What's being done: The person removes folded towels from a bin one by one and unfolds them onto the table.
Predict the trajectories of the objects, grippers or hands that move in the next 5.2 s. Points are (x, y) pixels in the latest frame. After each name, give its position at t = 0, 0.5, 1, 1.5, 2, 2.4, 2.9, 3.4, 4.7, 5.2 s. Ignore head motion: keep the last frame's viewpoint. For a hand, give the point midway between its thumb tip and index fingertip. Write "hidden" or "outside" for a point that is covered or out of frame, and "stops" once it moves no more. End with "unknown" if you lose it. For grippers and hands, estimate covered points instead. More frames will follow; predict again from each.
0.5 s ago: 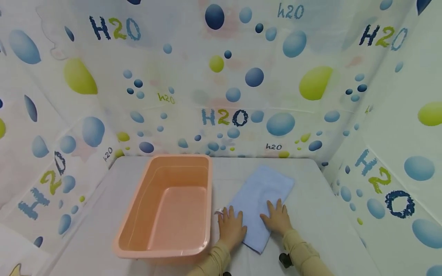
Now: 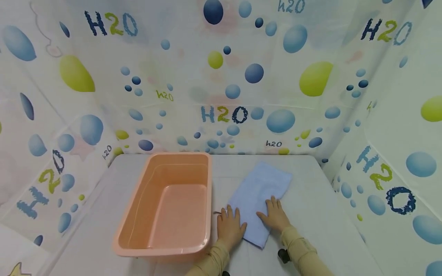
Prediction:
light blue towel: (256, 202) (249, 198) (246, 198) (245, 197) (245, 197) (246, 198) (247, 198) (248, 199) (251, 199) (258, 200)
left hand: (236, 216) (234, 224) (236, 235) (222, 221) stops
right hand: (258, 207) (250, 203) (246, 203) (225, 199) (217, 194) (224, 192) (225, 191) (231, 190) (265, 193) (282, 195)

